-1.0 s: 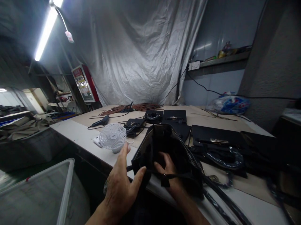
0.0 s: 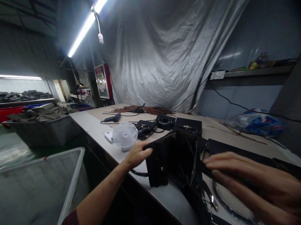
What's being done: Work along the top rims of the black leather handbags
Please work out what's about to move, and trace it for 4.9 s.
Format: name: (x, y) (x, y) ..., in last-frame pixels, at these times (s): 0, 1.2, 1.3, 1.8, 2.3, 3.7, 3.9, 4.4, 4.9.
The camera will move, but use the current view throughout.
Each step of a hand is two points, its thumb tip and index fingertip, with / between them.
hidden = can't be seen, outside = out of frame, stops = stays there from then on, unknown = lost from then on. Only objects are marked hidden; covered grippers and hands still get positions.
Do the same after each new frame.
left hand: (152, 150)/(155, 153) (153, 148)/(158, 143) (153, 148)/(158, 144) (155, 143)/(154, 146) (157, 145)/(156, 147) (168, 140)/(166, 142) (167, 140)/(165, 142) (175, 137)/(174, 138) (175, 137)/(176, 137)
right hand: (219, 177)/(206, 167) (158, 141)/(162, 146) (159, 141)/(162, 146) (165, 141)/(168, 145) (169, 137)/(173, 141) (179, 135)/(180, 136) (178, 135)/(179, 136) (180, 134)/(178, 135) (183, 134)/(181, 134)

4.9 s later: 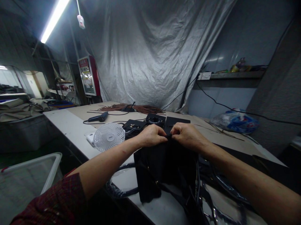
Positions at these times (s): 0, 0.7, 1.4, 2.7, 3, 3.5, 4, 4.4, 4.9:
black leather handbag: (166, 170) (169, 172) (175, 177) (184, 181) (189, 181) (187, 183) (188, 181) (185, 181) (184, 183)
left hand: (166, 140)/(167, 140) (173, 136)/(168, 139) (164, 136)/(164, 138) (179, 150)/(177, 145) (168, 139)/(165, 139) (168, 139)/(170, 137) (184, 141)/(180, 140) (179, 134)/(177, 135) (176, 135)/(176, 136)
right hand: (175, 136)/(172, 137) (176, 134)/(174, 132) (195, 130)/(195, 130) (228, 197)/(214, 176) (233, 185)/(222, 173) (231, 168)/(224, 159) (226, 168)/(222, 162) (225, 163)/(223, 158) (221, 159)/(220, 155)

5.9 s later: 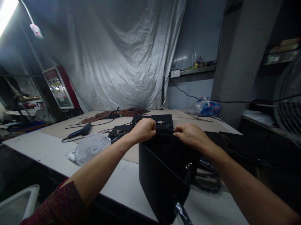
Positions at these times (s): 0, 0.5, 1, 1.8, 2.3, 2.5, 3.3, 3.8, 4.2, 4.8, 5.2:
black leather handbag: (167, 174) (166, 173) (166, 173) (167, 167) (165, 165) stops
left hand: (152, 131)/(153, 133) (153, 131)/(153, 133) (153, 132)/(152, 133) (144, 139)/(145, 131) (144, 137)/(143, 132) (144, 137)/(143, 133) (144, 137)/(142, 134) (145, 133)/(142, 134) (145, 133)/(142, 134) (148, 136)/(145, 135) (147, 135)/(146, 134)
right hand: (176, 134)/(175, 135) (163, 132)/(163, 133) (159, 132)/(160, 133) (161, 132)/(160, 134) (151, 132)/(149, 130) (149, 131)/(147, 131) (146, 132)/(146, 133) (153, 129)/(151, 126) (150, 130)/(150, 131) (154, 131)/(151, 132) (153, 132)/(150, 132)

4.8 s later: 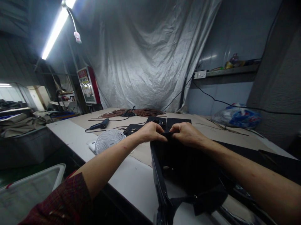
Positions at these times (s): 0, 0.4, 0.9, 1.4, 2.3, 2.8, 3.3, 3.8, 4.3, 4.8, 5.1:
black leather handbag: (186, 175) (185, 176) (184, 178) (185, 178) (180, 181) (202, 199) (210, 219) (198, 214) (188, 217) (186, 219) (184, 205)
left hand: (167, 140)/(164, 138) (166, 138)/(165, 137) (171, 141)/(166, 137) (169, 138)/(167, 137) (167, 141)/(163, 138) (143, 151)/(149, 154) (144, 153)/(150, 152) (171, 173)/(174, 170) (165, 180)/(169, 177) (163, 197)/(172, 191) (159, 166)/(163, 164)
right hand: (174, 136)/(170, 136) (173, 136)/(169, 136) (172, 137)/(170, 137) (172, 137)/(171, 137) (166, 138)/(163, 140) (186, 146)/(180, 150) (189, 165)/(178, 162) (176, 168)/(171, 171) (168, 173)/(166, 182) (183, 181)/(181, 180) (177, 164)/(174, 161)

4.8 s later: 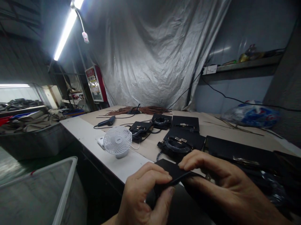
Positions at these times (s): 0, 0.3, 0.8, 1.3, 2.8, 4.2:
black leather handbag: (188, 209) (187, 198) (184, 176) (181, 176) (181, 177) (183, 178)
left hand: (166, 188)/(175, 183) (163, 160)/(167, 160) (154, 141)/(154, 136) (153, 140)/(152, 137) (153, 140)/(153, 137) (154, 137)/(153, 137)
right hand: (186, 176)/(185, 174) (182, 159)/(178, 157) (168, 137)/(166, 136) (163, 134)/(161, 137) (157, 139)/(155, 138) (156, 135)/(156, 138)

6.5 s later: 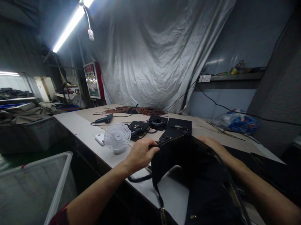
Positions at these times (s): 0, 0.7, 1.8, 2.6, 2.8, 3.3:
black leather handbag: (195, 181) (185, 178) (183, 178) (188, 178) stops
left hand: (158, 146)/(157, 149) (159, 149)/(159, 145) (166, 145)/(164, 146) (172, 144)/(173, 144) stops

